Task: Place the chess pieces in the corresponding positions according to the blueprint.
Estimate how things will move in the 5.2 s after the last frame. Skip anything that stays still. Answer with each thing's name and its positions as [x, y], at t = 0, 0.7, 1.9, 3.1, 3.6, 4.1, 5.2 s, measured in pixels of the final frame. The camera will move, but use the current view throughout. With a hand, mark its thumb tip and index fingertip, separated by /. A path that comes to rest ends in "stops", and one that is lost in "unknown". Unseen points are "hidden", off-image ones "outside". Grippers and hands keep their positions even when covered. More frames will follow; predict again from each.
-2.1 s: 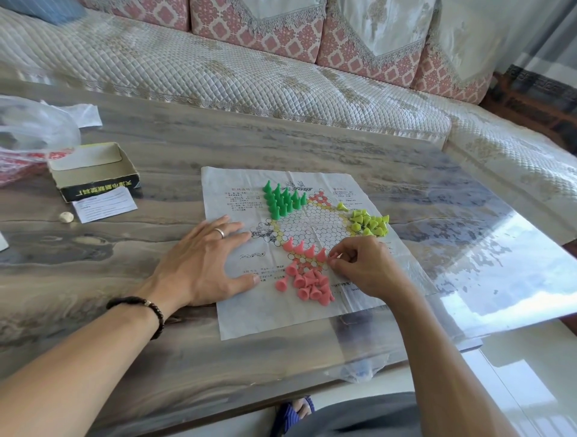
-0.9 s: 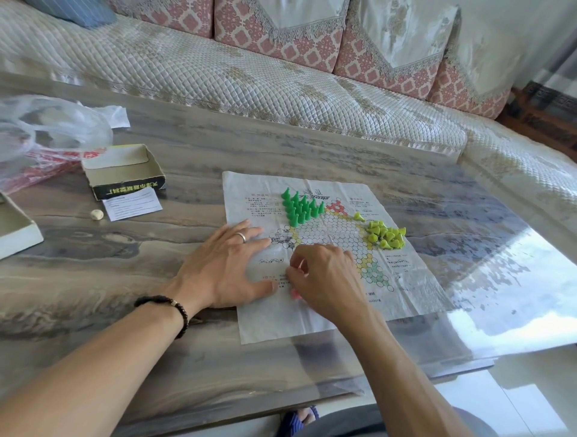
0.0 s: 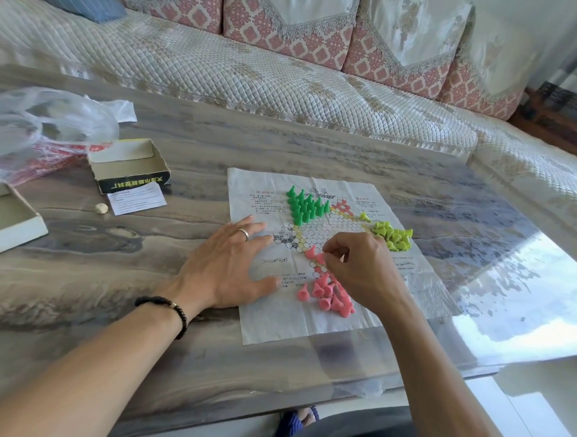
pink cone game piece: hidden hidden hidden [355, 307] [355, 307] [355, 306] [350, 283]
right hand: [328, 254]/[323, 253] [320, 250]/[317, 248] [332, 259]/[325, 255] [346, 265]/[344, 263] [340, 268]/[338, 265] [354, 291]/[347, 291] [352, 281]/[350, 277]

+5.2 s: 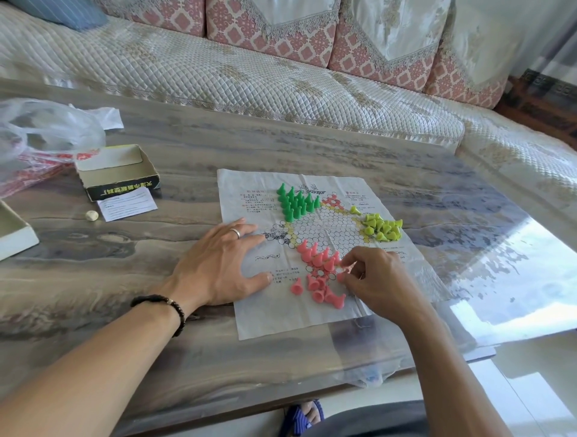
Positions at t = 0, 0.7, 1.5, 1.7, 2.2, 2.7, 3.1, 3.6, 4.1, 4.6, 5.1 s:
pink cone game piece: [312, 281] [312, 281] [313, 275] [311, 262] [324, 276] [311, 267] stops
pink cone game piece: hidden hidden hidden hidden hidden hidden [320, 280] [319, 275] [329, 263] [323, 274] [321, 271]
right hand: [344, 273]/[342, 268] [344, 259]/[342, 256] [306, 276]/[302, 266] [316, 268]/[305, 264] [326, 252]/[320, 251] [315, 259]/[307, 254] [327, 259]/[321, 261] [321, 276]/[312, 274] [328, 264]/[336, 258] [332, 270]/[324, 269] [336, 266]/[333, 266]

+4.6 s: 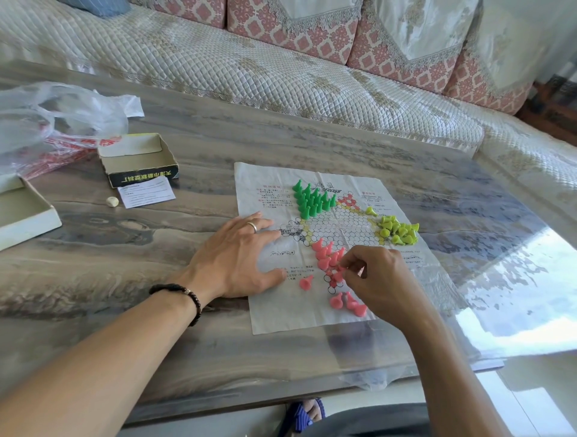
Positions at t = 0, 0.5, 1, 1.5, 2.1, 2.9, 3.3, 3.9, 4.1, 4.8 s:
pink cone game piece: [361, 310] [361, 310] [363, 309] [352, 273] [349, 274] stops
pink cone game piece: [351, 303] [351, 303] [351, 303] [351, 303] [351, 303] [355, 273] [332, 275] stops
pink cone game piece: [336, 301] [336, 301] [336, 301] [336, 301] [336, 301] [336, 301] [336, 301] [336, 301] [336, 301] [352, 286]
right hand: [347, 270]/[339, 269] [351, 266]/[349, 266] [365, 306]/[369, 306] [358, 272]/[356, 274] [351, 272]/[353, 270] [351, 271]/[348, 271] [340, 271]/[333, 273] [348, 273]/[340, 274] [349, 301]/[333, 293] [347, 288]/[355, 290]

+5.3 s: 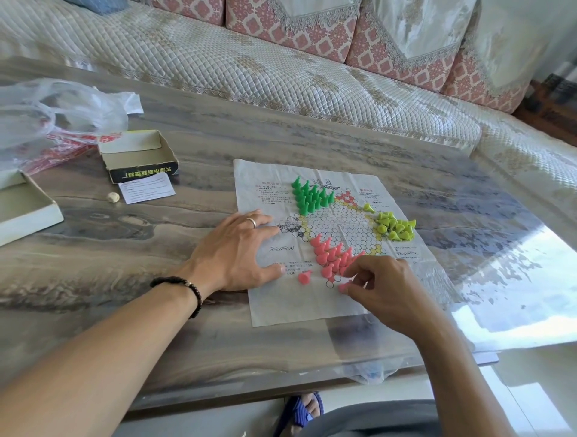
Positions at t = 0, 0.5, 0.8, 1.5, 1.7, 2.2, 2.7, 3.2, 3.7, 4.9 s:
pink cone game piece: [304, 278] [304, 278] [304, 278] [299, 282] [298, 282] [305, 279] [334, 286] stops
pink cone game piece: [344, 287] [339, 276] [339, 277] hidden hidden hidden hidden hidden [340, 277] [340, 277]
left hand: [287, 268]/[280, 223] [287, 268]/[280, 223] [286, 267]/[280, 223] [286, 268]/[281, 223] [286, 268]/[281, 222] [287, 267]/[281, 222] [288, 269]/[281, 223] [289, 269]/[282, 223] [293, 265]/[285, 222] [309, 231]/[291, 209]
right hand: [344, 284]/[342, 279] [345, 273]/[341, 272] [345, 269]/[341, 266] [297, 280]/[296, 275] [296, 283]/[297, 262] [306, 274]/[302, 273] [334, 284]/[333, 286] [338, 280]/[333, 279] [347, 255]/[349, 248] [372, 206]/[367, 200]

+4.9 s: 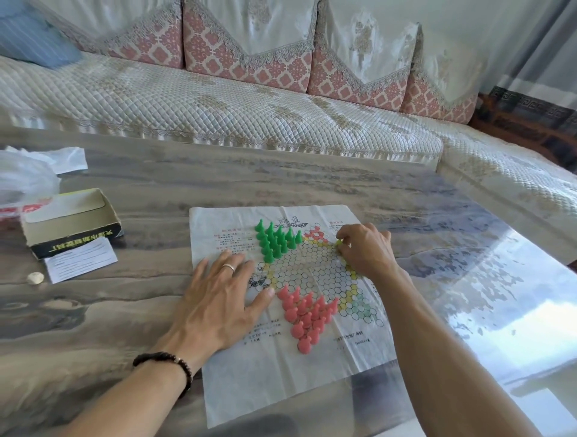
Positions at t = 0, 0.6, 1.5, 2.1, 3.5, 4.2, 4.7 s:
yellow-green cone game piece: [341, 243] [330, 247] [337, 248] stops
right hand: [343, 240]/[337, 234] [332, 248]/[323, 238] [343, 244]/[331, 242] [364, 239]/[353, 234] [343, 254]/[338, 251] [357, 262]/[350, 261] [361, 257]/[359, 254]

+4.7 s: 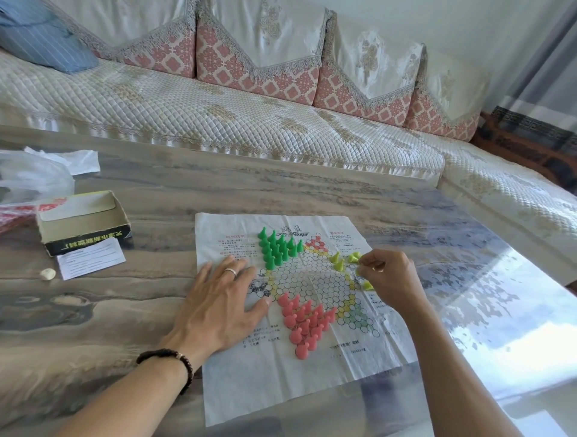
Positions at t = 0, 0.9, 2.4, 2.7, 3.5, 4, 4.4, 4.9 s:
yellow-green cone game piece: [358, 267] [344, 272] stops
yellow-green cone game piece: hidden [364, 260] [351, 282] stops
yellow-green cone game piece: hidden hidden hidden hidden [383, 282] [381, 281] [378, 294] [379, 297]
right hand: [360, 268]/[358, 265] [368, 263]/[360, 255] [351, 284]/[351, 282] [346, 282]/[349, 284] [383, 288]/[379, 274] [374, 280]/[369, 279] [384, 271]/[375, 273] [384, 299]/[375, 293]

